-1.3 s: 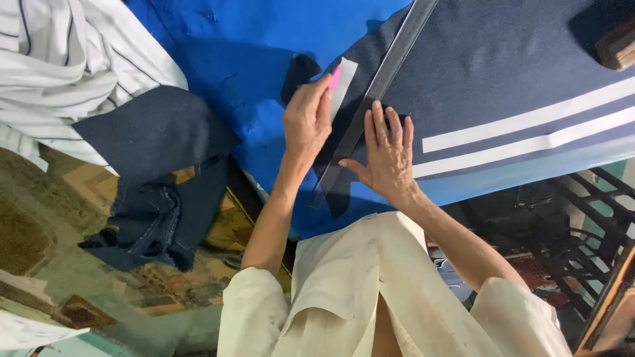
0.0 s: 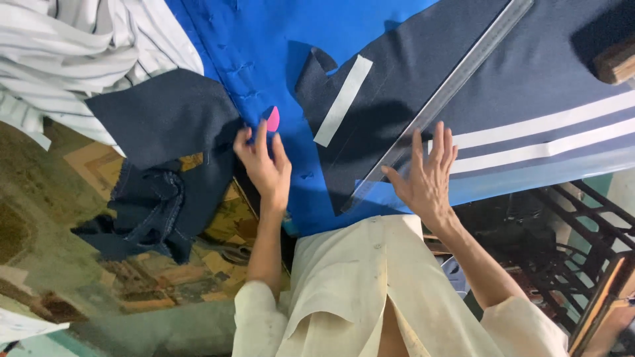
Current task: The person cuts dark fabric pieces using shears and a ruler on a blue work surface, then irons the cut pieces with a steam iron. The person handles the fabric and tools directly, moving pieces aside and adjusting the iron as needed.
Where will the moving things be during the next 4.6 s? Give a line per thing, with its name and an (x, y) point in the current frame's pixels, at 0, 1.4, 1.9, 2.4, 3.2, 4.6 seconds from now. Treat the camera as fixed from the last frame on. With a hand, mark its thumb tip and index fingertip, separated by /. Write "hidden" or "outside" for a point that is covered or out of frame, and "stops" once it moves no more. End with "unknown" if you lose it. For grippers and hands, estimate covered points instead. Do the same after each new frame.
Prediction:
long steel ruler: (440, 101) (456, 97) stops
black-handled tailor's shears: hidden (224, 263) (294, 247) (302, 234) (310, 213) (316, 200)
left hand: (274, 135)/(264, 122) (234, 263)/(239, 267) (291, 282)/(281, 297) (294, 271)/(284, 280) (295, 249)/(297, 257) (305, 229)/(300, 240)
right hand: (379, 166)/(414, 130) (328, 203)/(339, 195) (326, 204)/(340, 195) (325, 199)/(338, 189) (334, 193)/(338, 194) (334, 190)/(337, 190)

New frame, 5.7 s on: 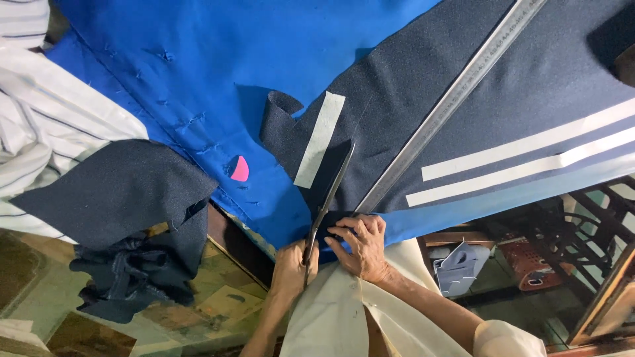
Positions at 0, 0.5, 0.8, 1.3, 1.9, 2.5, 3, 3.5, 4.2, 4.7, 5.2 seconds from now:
black-handled tailor's shears: (323, 211) (328, 202) (333, 190) (335, 185) (363, 232) (382, 200) (367, 226) (309, 229) (284, 228) (287, 225) (287, 219)
left hand: (314, 245)/(306, 262) (321, 235)/(316, 250) (327, 223)/(319, 236) (330, 218)/(323, 239) (390, 266)/(393, 286) (419, 220)/(428, 216) (402, 247)/(422, 247) (319, 270)/(313, 273) (278, 265)/(276, 268) (279, 263)/(278, 265) (277, 261)/(272, 276)
right hand: (327, 236)/(330, 229) (330, 236)/(334, 230) (331, 237)/(335, 230) (333, 236)/(336, 230) (331, 203)/(307, 173) (335, 188)/(313, 162) (334, 187)/(317, 165) (330, 169)/(335, 131) stops

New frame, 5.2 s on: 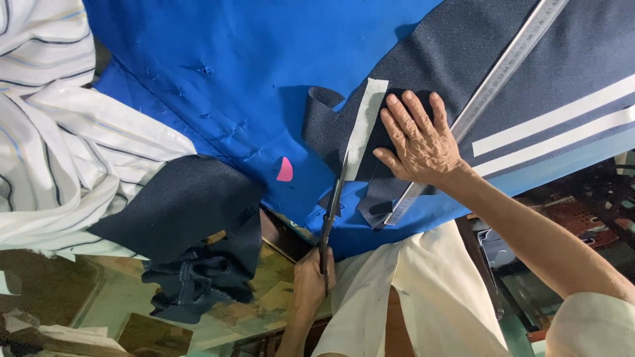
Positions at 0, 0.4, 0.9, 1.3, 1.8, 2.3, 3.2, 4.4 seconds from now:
black-handled tailor's shears: (332, 208) (333, 208) (332, 206) (333, 203) (333, 202) (335, 195) (333, 199) (339, 193)
left hand: (329, 250)/(326, 265) (334, 247)/(330, 259) (333, 239)/(329, 257) (337, 232)/(331, 250) (338, 230)/(333, 248) (340, 221)/(336, 240) (340, 229)/(335, 244) (352, 231)/(355, 242)

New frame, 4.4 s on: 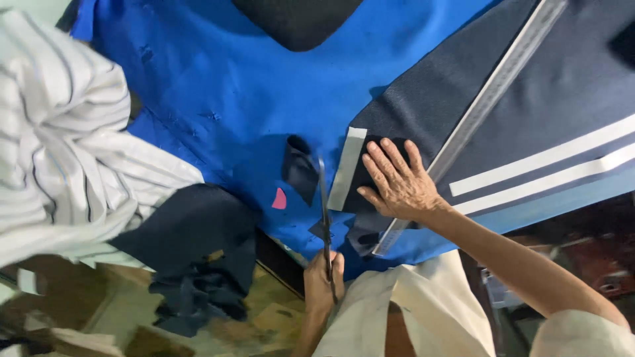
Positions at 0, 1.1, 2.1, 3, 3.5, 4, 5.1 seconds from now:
black-handled tailor's shears: (326, 223) (460, 155) (462, 122) (382, 245) (308, 219) (302, 211) (315, 233)
dark fabric strip with white band: (355, 172) (355, 172) (355, 172) (358, 175) (404, 113) outside outside
left hand: (335, 259)/(339, 269) (509, 210)/(521, 222) (519, 160)/(533, 175) (415, 261)/(425, 277) (340, 249)/(328, 271) (327, 258)/(311, 249) (432, 152)/(415, 143)
right hand: (357, 192)/(363, 157) (360, 246)/(350, 209) (362, 244)/(356, 209) (355, 194)/(327, 195) (422, 153)/(445, 140) outside outside

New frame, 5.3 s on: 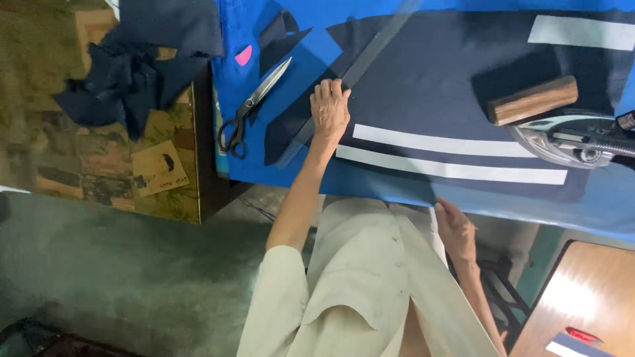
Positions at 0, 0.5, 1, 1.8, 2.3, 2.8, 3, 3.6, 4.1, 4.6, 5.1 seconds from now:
long steel ruler: (347, 81) (293, 72) (109, 96) (149, 98) stops
black-handled tailor's shears: (248, 106) (248, 106) (248, 106) (241, 131) (315, 221) (332, 209) (331, 207) (332, 206) (335, 186) (337, 172) (336, 148)
left hand: (349, 91)/(339, 82) (294, 88)/(294, 78) (121, 121)/(105, 115) (251, 161)/(237, 175) (311, 245)/(305, 255) (330, 231)/(329, 235) (331, 227)/(329, 232) (333, 226)/(332, 232) (337, 204)/(336, 212) (338, 190)/(336, 200) (336, 163)/(334, 177)
right hand: (440, 205)/(439, 199) (383, 178)/(386, 173) (377, 180)/(387, 175) (354, 173)/(350, 174) (356, 152)/(351, 145) (353, 152)/(357, 146) (354, 153)/(357, 146) stops

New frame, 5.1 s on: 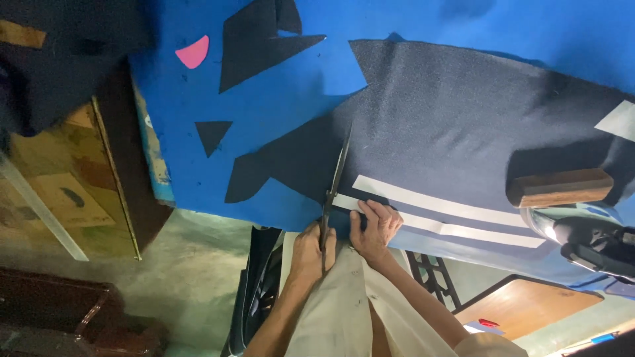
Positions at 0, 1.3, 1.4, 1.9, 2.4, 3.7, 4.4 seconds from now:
black-handled tailor's shears: (330, 196) (241, 201) (244, 191) (303, 215) (301, 233) (321, 214) (349, 195)
large irregular dark fabric offcut: (296, 159) (355, 78) (413, 53) (381, 124) (380, 121) (375, 119) (367, 118)
left hand: (333, 227)/(328, 243) (245, 234)/(243, 240) (247, 226)/(243, 231) (286, 252)/(280, 254) (287, 267)/(278, 269) (308, 245)/(294, 257) (334, 227)/(321, 248)
right hand: (352, 211)/(360, 202) (418, 75)/(420, 79) (435, 117)/(439, 123) (384, 197)/(376, 206) (370, 204)/(369, 219) (366, 206)/(360, 205) (363, 206)/(356, 211)

